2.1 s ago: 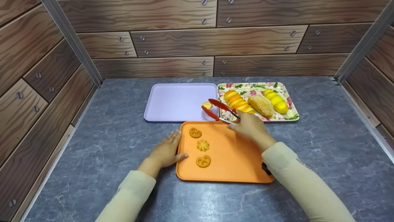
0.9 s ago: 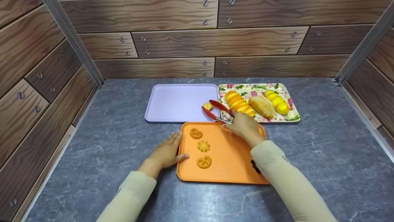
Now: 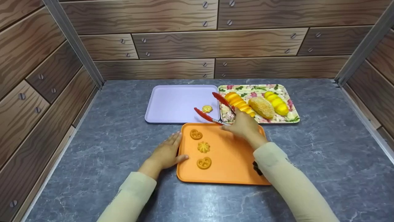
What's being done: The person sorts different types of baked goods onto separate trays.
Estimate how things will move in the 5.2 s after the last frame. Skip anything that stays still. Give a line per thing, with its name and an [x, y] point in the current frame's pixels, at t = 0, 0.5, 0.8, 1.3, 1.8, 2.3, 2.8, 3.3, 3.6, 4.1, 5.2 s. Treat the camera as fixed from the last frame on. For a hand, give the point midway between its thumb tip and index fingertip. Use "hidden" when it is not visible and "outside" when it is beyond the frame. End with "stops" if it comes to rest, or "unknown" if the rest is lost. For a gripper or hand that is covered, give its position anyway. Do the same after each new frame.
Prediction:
red-tipped metal tongs: [226, 117] [226, 120] [226, 124] [225, 133] [225, 139] [225, 138] [224, 139] [224, 138] [224, 134] [230, 125] [233, 125]
darker brown pretzel cookie: [196, 134] [196, 134] [196, 134] [196, 134] [196, 134] [196, 134] [196, 134] [195, 134] [195, 128] [203, 115] [208, 117]
right hand: [233, 120] [233, 121] [233, 126] [232, 135] [230, 141] [231, 147] [229, 147] [228, 145] [228, 140] [234, 131] [238, 132]

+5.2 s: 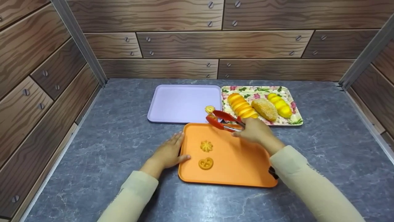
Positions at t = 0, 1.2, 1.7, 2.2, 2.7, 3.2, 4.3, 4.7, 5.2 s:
red-tipped metal tongs: [236, 126] [236, 126] [239, 135] [238, 145] [236, 149] [236, 151] [236, 150] [235, 140] [227, 127]
flower-shaped swirl cookie: [206, 146] [206, 146] [206, 146] [206, 146] [206, 146] [206, 146] [207, 145] [206, 134] [200, 119]
right hand: [240, 133] [241, 129] [242, 140] [242, 147] [240, 150] [241, 152] [240, 152] [238, 142] [231, 128]

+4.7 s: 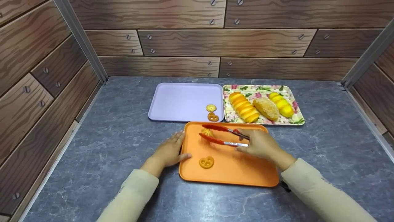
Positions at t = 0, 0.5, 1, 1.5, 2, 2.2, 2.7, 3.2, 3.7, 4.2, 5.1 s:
red-tipped metal tongs: [236, 139] [228, 126] [221, 117] [220, 117] [218, 118] [218, 118] [219, 115] [221, 114] [223, 120] [228, 137] [240, 161]
flower-shaped swirl cookie: [207, 133] [201, 118] [200, 110] stops
right hand: [239, 142] [232, 127] [227, 120] [224, 118] [222, 121] [222, 121] [224, 116] [228, 114] [230, 122] [233, 137] [244, 161]

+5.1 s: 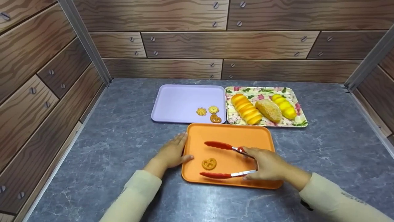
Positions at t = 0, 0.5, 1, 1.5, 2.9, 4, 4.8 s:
red-tipped metal tongs: [243, 163] [244, 165] [245, 166] [245, 162] [220, 124] [213, 122] [215, 119]
golden pretzel cookie: [209, 164] [209, 164] [208, 166] [208, 161] [192, 114] [190, 113] [189, 114]
right hand: [246, 163] [249, 166] [250, 167] [250, 164] [224, 126] [217, 126] [220, 119]

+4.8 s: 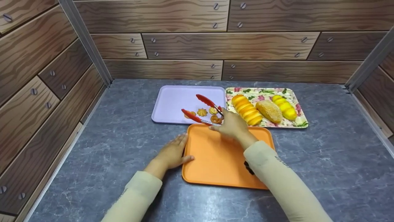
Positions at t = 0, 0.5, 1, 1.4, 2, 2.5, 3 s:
red-tipped metal tongs: [215, 120] [220, 117] [235, 117] [253, 119] [279, 126] [294, 139] [308, 152]
right hand: [221, 120] [226, 119] [242, 120] [260, 122] [286, 130] [298, 142] [312, 155]

